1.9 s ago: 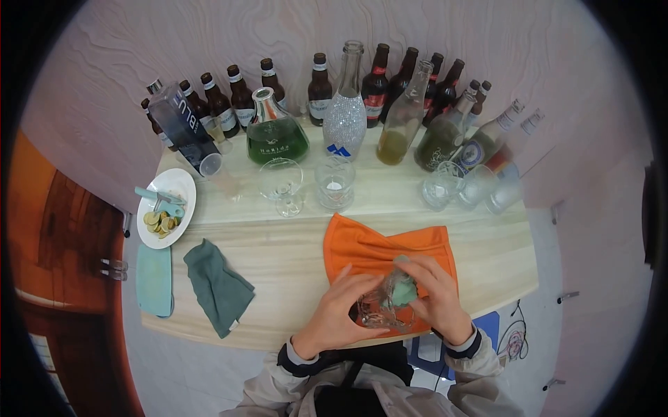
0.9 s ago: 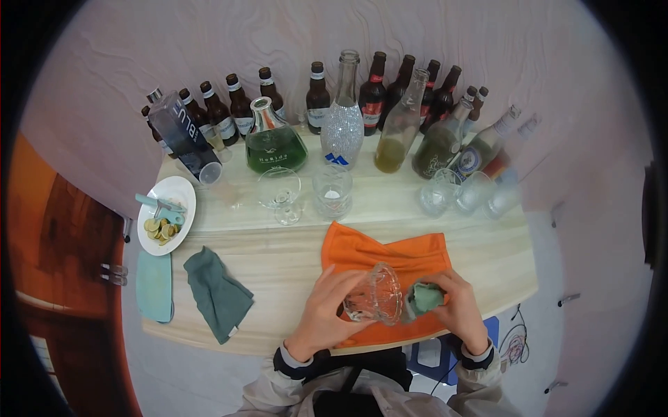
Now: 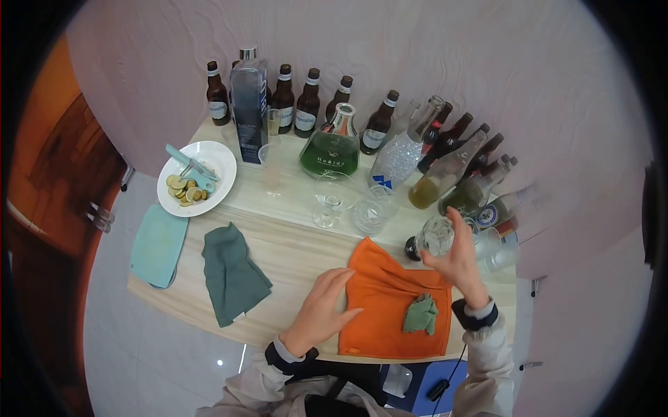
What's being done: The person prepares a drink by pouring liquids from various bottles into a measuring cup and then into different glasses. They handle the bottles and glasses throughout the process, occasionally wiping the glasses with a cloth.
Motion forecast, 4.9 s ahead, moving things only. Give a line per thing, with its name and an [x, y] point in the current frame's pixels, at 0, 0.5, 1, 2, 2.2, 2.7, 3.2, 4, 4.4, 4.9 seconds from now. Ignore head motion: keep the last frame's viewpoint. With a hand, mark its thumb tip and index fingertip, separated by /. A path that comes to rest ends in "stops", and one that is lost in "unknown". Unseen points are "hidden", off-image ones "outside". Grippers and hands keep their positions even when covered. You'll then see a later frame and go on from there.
patterned glass goblet with dark base: [431, 239] [433, 222] stops
small light green and gray cloth: [421, 315] [421, 315] [422, 311] [420, 293] [425, 299] [417, 310] [421, 327] [410, 329] [431, 301] [442, 308]
clear cut-glass tumbler: [373, 213] [373, 213] [378, 204] [399, 320] [398, 302] [394, 309] [396, 311] [402, 303] [403, 307] [394, 270]
left hand: [360, 310]/[353, 271] [367, 278]/[353, 239] [388, 226]/[363, 193] [384, 334]/[404, 298] [398, 328]/[399, 284] [391, 328]/[400, 287] [382, 331]/[400, 287] [378, 321]/[409, 291] [379, 323]/[409, 293] [385, 295]/[387, 250]
right hand: [425, 254]/[450, 210] [431, 234]/[453, 203] [411, 329]/[422, 315] [426, 304]/[419, 290] [426, 311]/[421, 297] [406, 325]/[415, 316] [426, 346]/[425, 339] [406, 324]/[405, 320] [427, 315]/[425, 306] [431, 327]/[432, 319]

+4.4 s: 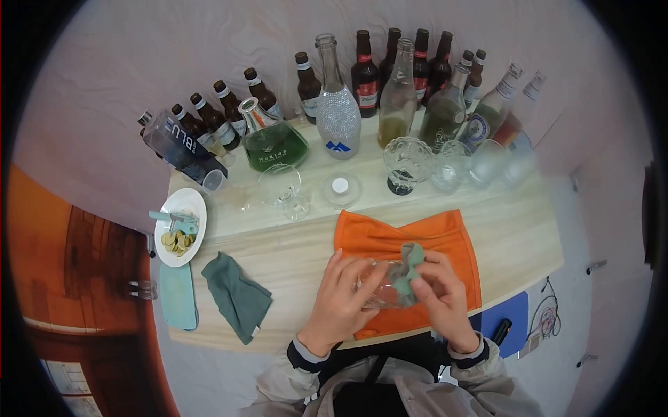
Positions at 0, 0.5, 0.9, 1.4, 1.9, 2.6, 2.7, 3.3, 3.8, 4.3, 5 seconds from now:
small light green and gray cloth: [409, 271] [442, 266] [430, 275] [427, 275] [425, 275] [395, 276] [394, 275] [421, 262] [381, 271] [409, 280] [406, 271]
clear cut-glass tumbler: [383, 285] [357, 247] [339, 177] [346, 173] stops
clear stemmed cocktail glass: [284, 190] [284, 190] [284, 190] [284, 190] [279, 190] [373, 290] [383, 303] [384, 262] [375, 286] [387, 290] [386, 299]
left hand: [373, 304]/[386, 266] [368, 273]/[349, 224] [356, 194]/[325, 172] [362, 191]/[328, 168] [290, 209]/[270, 197] [355, 284]/[362, 272] [361, 299]/[369, 287] [370, 280]/[372, 263] [377, 295]/[373, 289] [366, 296]/[369, 283] [368, 306]/[370, 291]
right hand: [416, 286]/[412, 276] [442, 288]/[438, 280] [431, 295]/[431, 285] [430, 295]/[431, 286] [433, 295]/[431, 285] [419, 268]/[406, 261] [415, 275]/[403, 266] [413, 288]/[418, 275] [393, 295]/[389, 283] [412, 291]/[412, 281] [417, 280]/[417, 266]

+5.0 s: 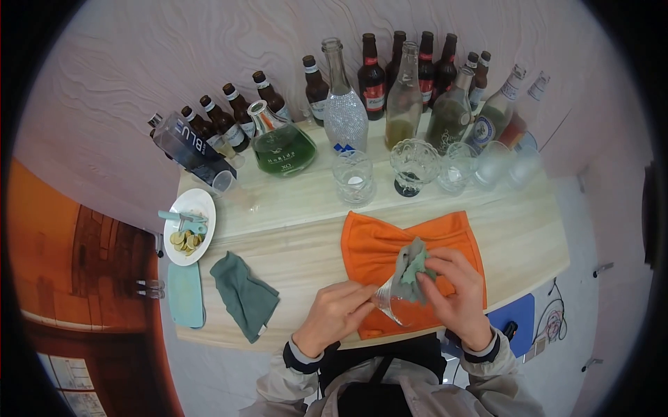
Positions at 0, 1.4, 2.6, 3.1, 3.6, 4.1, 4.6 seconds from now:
small light green and gray cloth: [411, 271] [421, 282] [362, 267] [364, 267] [364, 267] [351, 264] [295, 252]
clear stemmed cocktail glass: [391, 298] [272, 181] [274, 186] stops
frosted drinking glass: [523, 168] [523, 168] [523, 168] [523, 168] [523, 168] [524, 169] [518, 204]
left hand: [373, 305]/[376, 290] [288, 190]/[282, 185] [343, 242]/[337, 226] [347, 231]/[343, 220] [340, 246]/[345, 233] [351, 288]/[344, 269] [277, 251]/[272, 241]
right hand: [422, 279]/[422, 266] [431, 300]/[430, 287] [492, 276]/[497, 261] [471, 220]/[465, 207] [490, 210]/[490, 202] [519, 169]/[535, 160] [507, 219]/[527, 190]

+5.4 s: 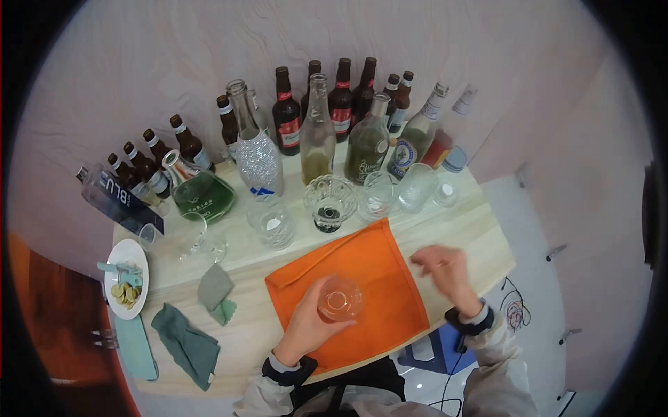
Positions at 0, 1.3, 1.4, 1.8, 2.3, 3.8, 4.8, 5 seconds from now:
frosted drinking glass: [339, 299] [326, 305] [324, 308] [318, 309] [316, 309] hidden [303, 315] [312, 307]
clear bottle of red liquid: [445, 136] [467, 225] [444, 252] [414, 279] [413, 277] [418, 278] [405, 286] [461, 253]
right hand: [419, 258]/[416, 255] [450, 209]/[460, 211] [423, 250]/[434, 249] [382, 290]/[388, 283] [386, 289]/[387, 280] [391, 286]/[397, 281] [399, 282]/[406, 279] [452, 227]/[459, 227]

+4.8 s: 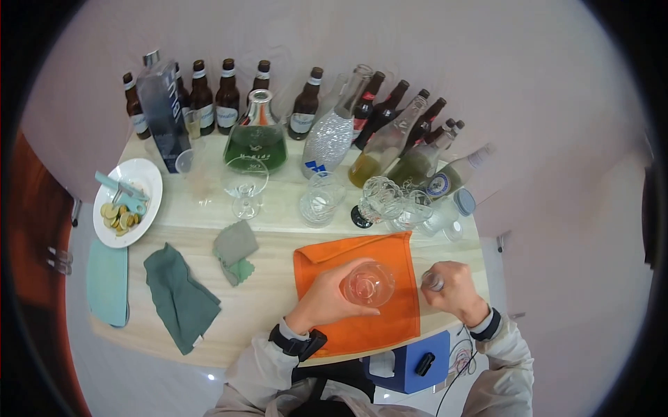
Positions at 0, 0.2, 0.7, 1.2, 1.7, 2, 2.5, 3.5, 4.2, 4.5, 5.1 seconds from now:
frosted drinking glass: [368, 286] [364, 283] [362, 284] [366, 285] [362, 283] [368, 286] [418, 288] [465, 224] stops
clear bottle of red liquid: [435, 285] [480, 270] [491, 189] [469, 186] stops
left hand: [377, 313]/[372, 262] [374, 310]/[365, 261] [372, 308]/[364, 261] [374, 306]/[368, 261] [374, 304]/[362, 259] [373, 307]/[369, 262] [375, 309]/[371, 264] [361, 286]/[358, 271] [358, 288]/[357, 268] [340, 299]/[336, 269] [352, 281]/[349, 266]
right hand: [427, 282]/[434, 281] [476, 249]/[480, 251] [514, 161]/[509, 167] [488, 156]/[482, 164] [476, 230]/[486, 218] [363, 314]/[391, 264] [413, 299]/[443, 268] [465, 220]/[484, 214] [349, 286]/[351, 256] [233, 282]/[237, 255] [353, 245]/[358, 211]

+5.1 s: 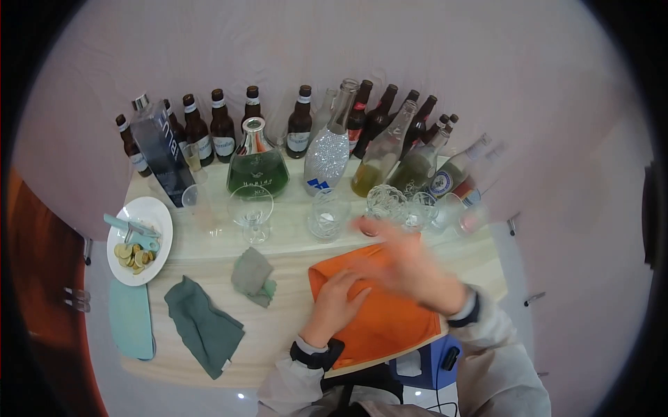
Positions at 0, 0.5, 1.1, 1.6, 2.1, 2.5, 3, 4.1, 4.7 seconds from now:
frosted drinking glass: [447, 213] [447, 210] [383, 292] [365, 289] [366, 288] [371, 287] [377, 293] stops
clear bottle with round blue label and green liquid: [451, 173] [451, 173] [451, 173] [450, 175] [463, 177] [480, 235] [446, 285] [456, 281] [443, 292]
left hand: [367, 291]/[363, 277] [368, 290]/[363, 275] [389, 314]/[377, 269] [375, 309]/[358, 266] [377, 309]/[360, 266] [383, 313]/[365, 265] [383, 319]/[372, 269] [382, 319]/[372, 268] [386, 326]/[378, 272]
right hand: [363, 258]/[363, 227] [441, 212]/[464, 193] [382, 311]/[404, 254] [466, 152]/[472, 153] [478, 148]/[477, 153] [465, 232]/[474, 221] [422, 297]/[422, 283] [428, 292]/[425, 283] [422, 301]/[425, 287]

